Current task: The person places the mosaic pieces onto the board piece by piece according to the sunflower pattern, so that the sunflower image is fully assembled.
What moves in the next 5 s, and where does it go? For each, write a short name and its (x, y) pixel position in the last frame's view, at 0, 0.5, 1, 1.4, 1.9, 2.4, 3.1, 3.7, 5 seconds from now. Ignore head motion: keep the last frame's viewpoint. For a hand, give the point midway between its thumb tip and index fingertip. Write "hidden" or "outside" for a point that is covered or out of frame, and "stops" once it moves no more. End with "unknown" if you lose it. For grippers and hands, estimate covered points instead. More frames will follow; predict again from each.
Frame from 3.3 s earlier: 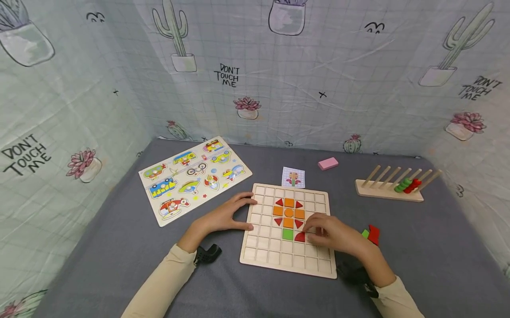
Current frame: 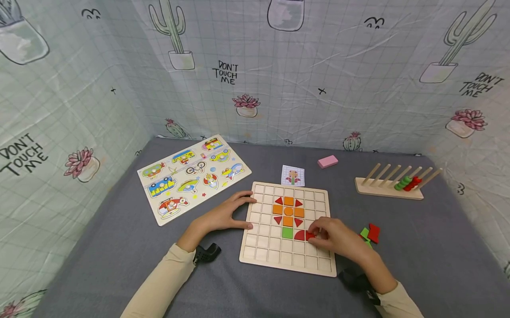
red quarter-circle mosaic piece: hidden hidden hidden hidden (353, 234) (350, 231) (337, 228) (308, 229) (275, 232)
right hand: (307, 240) (308, 240) (327, 231) (341, 235) (349, 237) (345, 235) (330, 229) (304, 232) (274, 238)

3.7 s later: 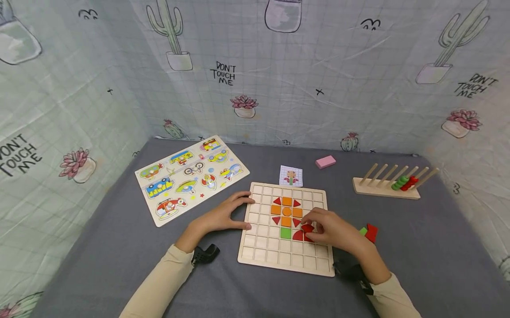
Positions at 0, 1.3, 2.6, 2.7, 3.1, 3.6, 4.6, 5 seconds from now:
red quarter-circle mosaic piece: (307, 229) (274, 232) stops
red quarter-circle mosaic piece: (354, 247) (354, 247) (354, 247) (354, 247) (354, 247) (352, 243) (348, 236) (343, 233)
right hand: (303, 232) (272, 238) (307, 229) (311, 229) (327, 233) (342, 244) (344, 241) (339, 236)

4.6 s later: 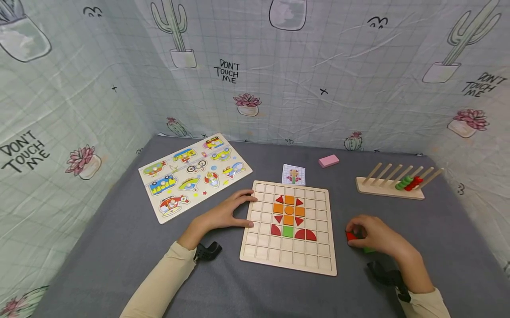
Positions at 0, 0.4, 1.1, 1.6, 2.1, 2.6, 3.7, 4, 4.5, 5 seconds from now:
red quarter-circle mosaic piece: (351, 236) (346, 233) (326, 224) (304, 228) (279, 229) (265, 228) (271, 229) (268, 229) stops
right hand: (346, 241) (342, 236) (321, 228) (301, 232) (277, 234) (261, 232) stops

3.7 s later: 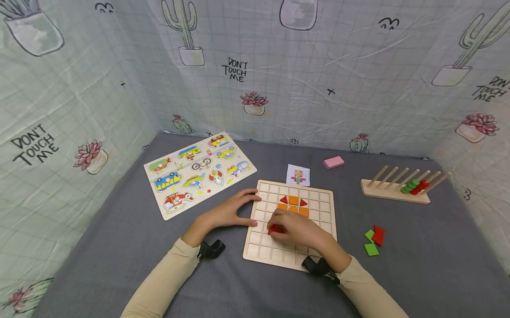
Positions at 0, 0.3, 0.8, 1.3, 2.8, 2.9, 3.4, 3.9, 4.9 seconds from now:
green square mosaic piece: (370, 235) (370, 235) (370, 235) (370, 235) hidden hidden hidden (369, 234) (357, 223)
right hand: (268, 234) (270, 232) (268, 232) (268, 232) (336, 222) (342, 222) (360, 231) (365, 234) (352, 226)

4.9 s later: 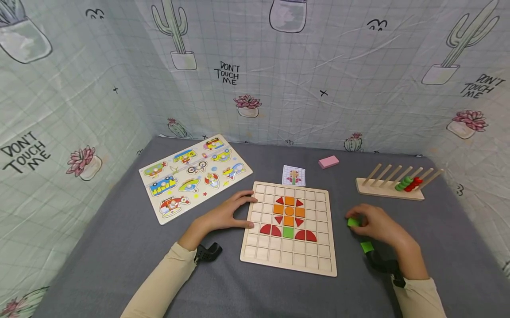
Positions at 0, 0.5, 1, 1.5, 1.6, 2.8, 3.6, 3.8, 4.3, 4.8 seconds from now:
green square mosaic piece: (353, 222) (337, 225) (320, 234) (299, 246) (297, 247) (287, 244) stops
right hand: (347, 225) (333, 227) (313, 238) (294, 252) (291, 253) (285, 250) (314, 230) (328, 228) (358, 230) (359, 234)

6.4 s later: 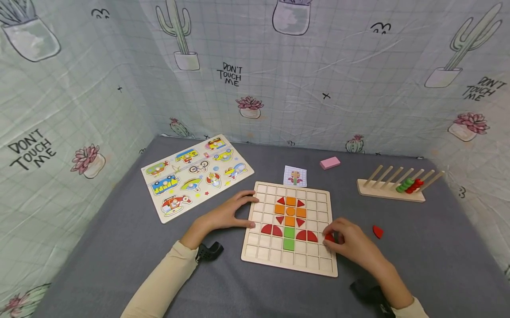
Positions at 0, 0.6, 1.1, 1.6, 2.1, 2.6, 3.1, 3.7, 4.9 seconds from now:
red quarter-circle mosaic piece: (329, 238) (311, 246) (308, 251) (304, 249) (300, 246) stops
right hand: (322, 240) (303, 249) (306, 256) (301, 255) (298, 252) (306, 247) (339, 232) (367, 232) (367, 232)

